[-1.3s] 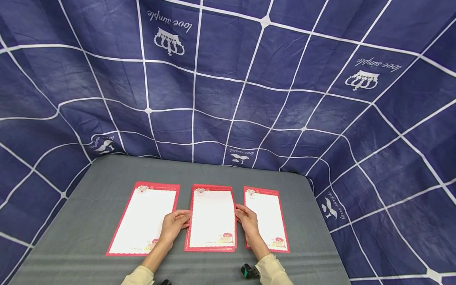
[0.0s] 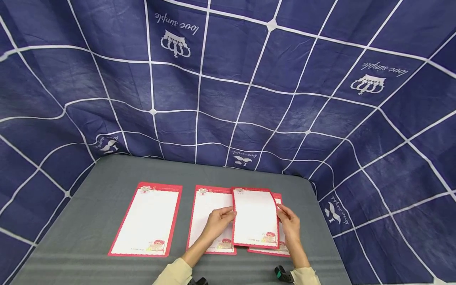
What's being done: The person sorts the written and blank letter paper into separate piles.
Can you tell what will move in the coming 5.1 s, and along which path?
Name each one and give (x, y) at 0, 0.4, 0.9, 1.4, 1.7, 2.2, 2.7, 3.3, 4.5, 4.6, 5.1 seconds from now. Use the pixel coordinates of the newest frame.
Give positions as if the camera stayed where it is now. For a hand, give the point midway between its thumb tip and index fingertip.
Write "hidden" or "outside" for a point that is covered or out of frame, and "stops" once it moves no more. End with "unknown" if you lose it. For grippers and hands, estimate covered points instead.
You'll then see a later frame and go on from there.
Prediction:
red-bordered letter paper sheet: (255, 217) (262, 223) (268, 225) stops
left hand: (232, 213) (241, 221) (249, 222) (249, 224) (247, 229) (247, 229) (247, 228) (247, 225) (195, 226) stops
right hand: (277, 210) (283, 218) (289, 223) (288, 223) (287, 223) (286, 223) (286, 222) (282, 220) (224, 226) stops

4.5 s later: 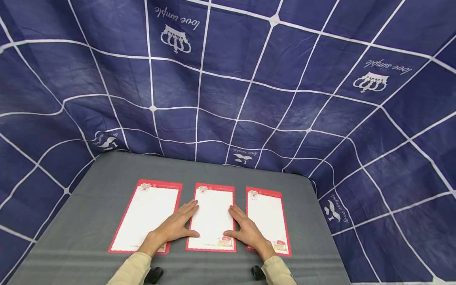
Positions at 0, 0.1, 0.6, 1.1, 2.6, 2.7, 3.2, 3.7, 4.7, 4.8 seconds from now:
blank red-bordered letter paper sheet: (213, 217) (213, 217) (213, 217) (213, 214) (211, 218) (211, 218) (210, 217) (202, 212) (166, 213) (166, 214)
left hand: (195, 224) (194, 225) (193, 226) (195, 225) (187, 209) (187, 211) (185, 211) (176, 204) (136, 202) (135, 203)
right hand: (224, 224) (223, 225) (224, 225) (224, 224) (235, 214) (235, 214) (234, 213) (226, 208) (191, 208) (190, 209)

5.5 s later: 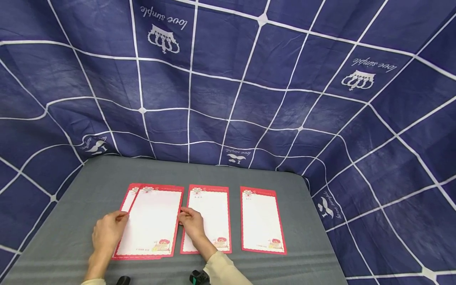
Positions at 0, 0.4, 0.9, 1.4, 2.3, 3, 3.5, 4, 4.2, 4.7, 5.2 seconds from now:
left hand: (118, 219) (119, 221) (118, 221) (140, 210) (188, 222) (187, 226) stops
right hand: (174, 215) (172, 216) (172, 217) (188, 213) (221, 218) (218, 220) (219, 222) stops

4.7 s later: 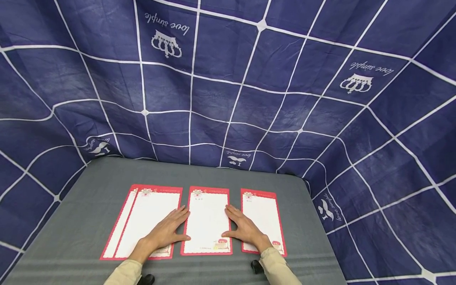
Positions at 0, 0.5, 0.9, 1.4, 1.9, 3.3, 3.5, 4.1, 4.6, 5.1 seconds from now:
written red-bordered letter paper sheet: (208, 220) (208, 219) (208, 218) (208, 215) (210, 215) (209, 217) (210, 216) (222, 211) (242, 212) (255, 216)
left hand: (186, 228) (186, 228) (186, 227) (187, 225) (188, 217) (183, 213) (184, 212) (196, 205) (217, 204) (232, 210)

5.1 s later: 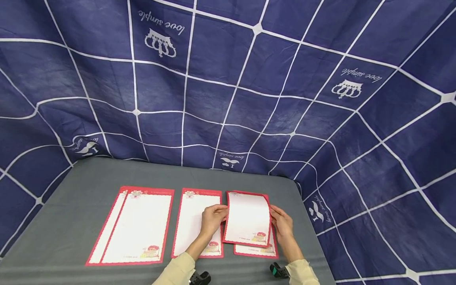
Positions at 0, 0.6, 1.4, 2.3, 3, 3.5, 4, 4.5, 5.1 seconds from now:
left hand: (225, 212) (233, 217) (234, 223) (221, 210) (178, 229) stops
right hand: (269, 210) (275, 215) (272, 220) (269, 218) (214, 230) stops

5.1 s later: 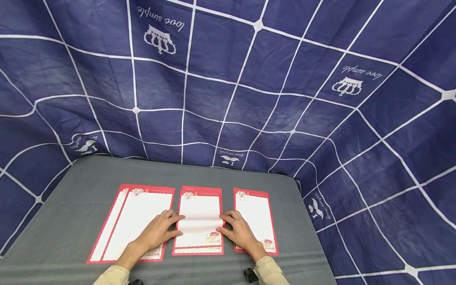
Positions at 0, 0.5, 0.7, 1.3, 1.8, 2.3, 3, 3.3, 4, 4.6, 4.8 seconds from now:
blank red-bordered letter paper sheet: (199, 217) (202, 220) (202, 222) (202, 223) (201, 222) (195, 218) (161, 216) (152, 220) (143, 223) stops
left hand: (179, 229) (180, 221) (175, 218) (174, 221) (173, 218) (166, 211) (130, 209) (119, 211) (109, 219) (108, 226) (107, 227)
right hand: (215, 225) (220, 219) (223, 217) (222, 219) (223, 217) (218, 211) (187, 214) (178, 218) (167, 221) (163, 223) (163, 224)

